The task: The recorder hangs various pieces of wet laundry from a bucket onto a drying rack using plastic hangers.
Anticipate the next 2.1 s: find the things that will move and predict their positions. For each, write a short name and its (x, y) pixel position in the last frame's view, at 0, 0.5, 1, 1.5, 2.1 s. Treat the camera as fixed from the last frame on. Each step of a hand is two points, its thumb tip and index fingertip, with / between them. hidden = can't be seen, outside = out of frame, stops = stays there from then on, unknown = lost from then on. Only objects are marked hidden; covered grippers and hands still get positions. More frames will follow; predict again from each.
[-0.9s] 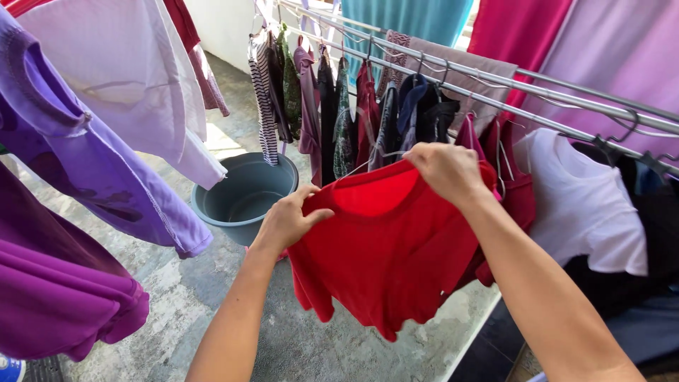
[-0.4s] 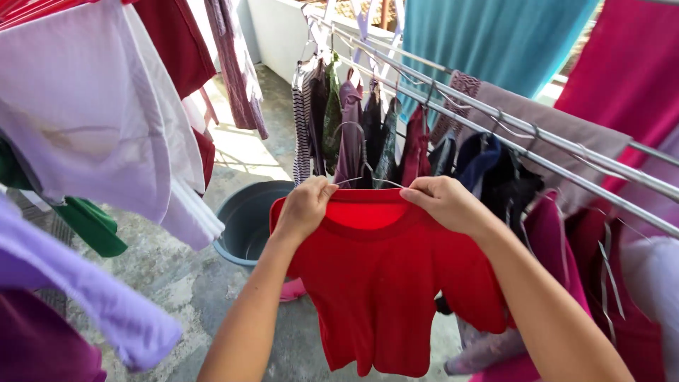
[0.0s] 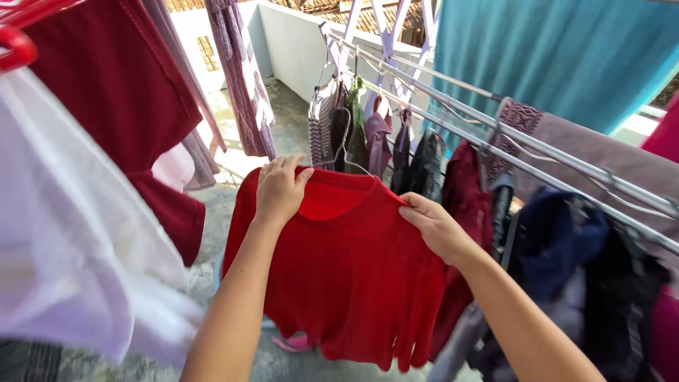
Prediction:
red shirt on wire hanger: (334, 265) (304, 138) (315, 133) (308, 133) (308, 133)
green-and-white patterned garment on pink hanger: (426, 170) (426, 170) (426, 170) (426, 170) (476, 254)
left hand: (310, 169)/(302, 156) (275, 138)/(270, 128) (273, 152)/(269, 146) (359, 160)/(361, 151) (460, 218)/(467, 202)
right hand: (401, 211)/(391, 212) (328, 88)/(326, 87) (312, 100)/(317, 100) (404, 132)/(406, 126) (489, 190)/(487, 182)

